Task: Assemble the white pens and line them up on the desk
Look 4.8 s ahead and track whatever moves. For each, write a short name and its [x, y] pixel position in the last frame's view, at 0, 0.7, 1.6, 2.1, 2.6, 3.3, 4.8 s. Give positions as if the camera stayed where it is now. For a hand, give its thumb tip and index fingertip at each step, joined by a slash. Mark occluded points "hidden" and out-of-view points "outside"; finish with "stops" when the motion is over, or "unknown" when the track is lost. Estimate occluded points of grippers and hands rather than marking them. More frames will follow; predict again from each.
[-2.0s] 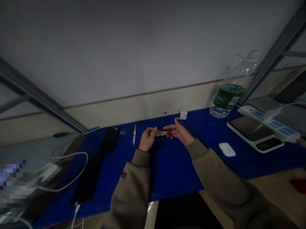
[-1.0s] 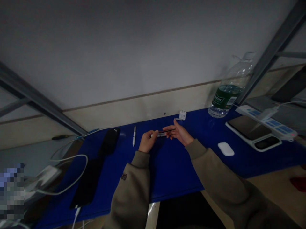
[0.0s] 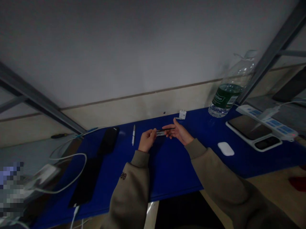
left hand: [157, 129]/[156, 137] [159, 131]/[158, 135] [158, 131]/[157, 134] [159, 131]/[157, 131] [156, 129]/[155, 135] [158, 130]/[157, 138] [163, 135]/[158, 140]
right hand: [175, 119]/[164, 129] [175, 119]/[164, 129] [175, 119]/[164, 128] [175, 119]/[164, 129] [175, 119]/[164, 129] [171, 122]/[163, 130] [177, 124]/[176, 122]

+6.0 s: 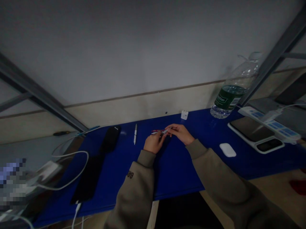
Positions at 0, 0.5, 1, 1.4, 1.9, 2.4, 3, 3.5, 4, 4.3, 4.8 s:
white pen (barrel): [168, 130] [166, 132] [167, 131] [166, 132] [167, 132] [165, 132] [166, 132] [161, 128] [163, 126] [176, 127] [185, 125]
left hand: [166, 136]/[164, 133] [166, 137]/[164, 133] [167, 137]/[163, 134] [167, 138]/[165, 134] [167, 137]/[166, 133] [166, 136]/[165, 134] [166, 136]/[166, 134] [163, 131]/[164, 131] [156, 126]/[157, 127] [171, 136]/[172, 141] [172, 139]/[168, 143]
right hand: [168, 130]/[165, 129] [167, 133]/[165, 131] [167, 134]/[164, 132] [166, 133]/[167, 136] [167, 131]/[171, 138] [166, 131]/[168, 137] [166, 132]/[168, 137] [166, 129]/[167, 135] [174, 123]/[171, 124] [182, 117]/[175, 123] [197, 114]/[193, 125]

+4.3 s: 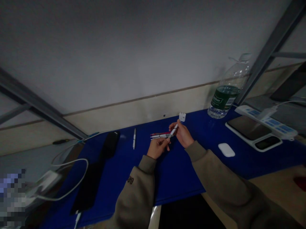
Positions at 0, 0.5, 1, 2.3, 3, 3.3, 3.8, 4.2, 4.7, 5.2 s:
white pen (barrel): [174, 130] [183, 127] [185, 127] [183, 128] [179, 130] stops
right hand: [179, 119]/[173, 126] [194, 116]/[190, 127] [197, 116]/[192, 126] [195, 117]/[191, 127] [190, 119]/[186, 129] stops

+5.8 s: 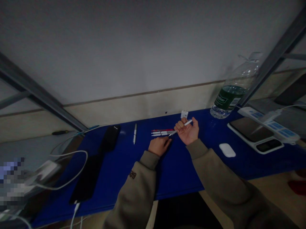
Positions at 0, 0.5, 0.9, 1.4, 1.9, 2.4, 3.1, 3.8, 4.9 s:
white pen (barrel): [182, 127] [182, 126] [182, 126] [184, 126] [167, 131] [168, 127] [148, 124] [144, 130] [138, 131]
left hand: [172, 140]/[168, 143] [172, 140]/[167, 143] [172, 141]/[168, 144] [172, 141]/[168, 143] [164, 133]/[166, 132] [159, 129]/[159, 131] [149, 130]/[148, 129] [144, 134]/[141, 137] [139, 135]/[135, 137]
right hand: [193, 117]/[187, 125] [195, 117]/[188, 122] [194, 117]/[188, 121] [194, 117]/[189, 124] [170, 129]/[168, 130] [176, 121]/[176, 122] [178, 120]/[173, 123] [175, 121]/[171, 127] [177, 122]/[172, 127]

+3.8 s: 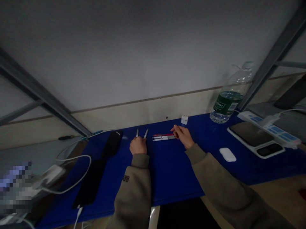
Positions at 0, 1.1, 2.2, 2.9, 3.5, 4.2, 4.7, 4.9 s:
white pen (barrel): [146, 134] [140, 135] [138, 139] stops
left hand: [146, 139]/[143, 141] [141, 139]/[137, 142] [166, 144]/[164, 139] [163, 139]/[163, 138] [162, 138]/[163, 137] [162, 138]/[161, 138] [163, 138]/[163, 138] [164, 139]/[164, 138]
right hand: [176, 126]/[172, 132] [177, 126]/[173, 132] [168, 136]/[169, 136] [168, 138]/[165, 137] [167, 139]/[164, 140] [166, 138]/[166, 134] [166, 138]/[165, 135] [168, 135]/[166, 138]

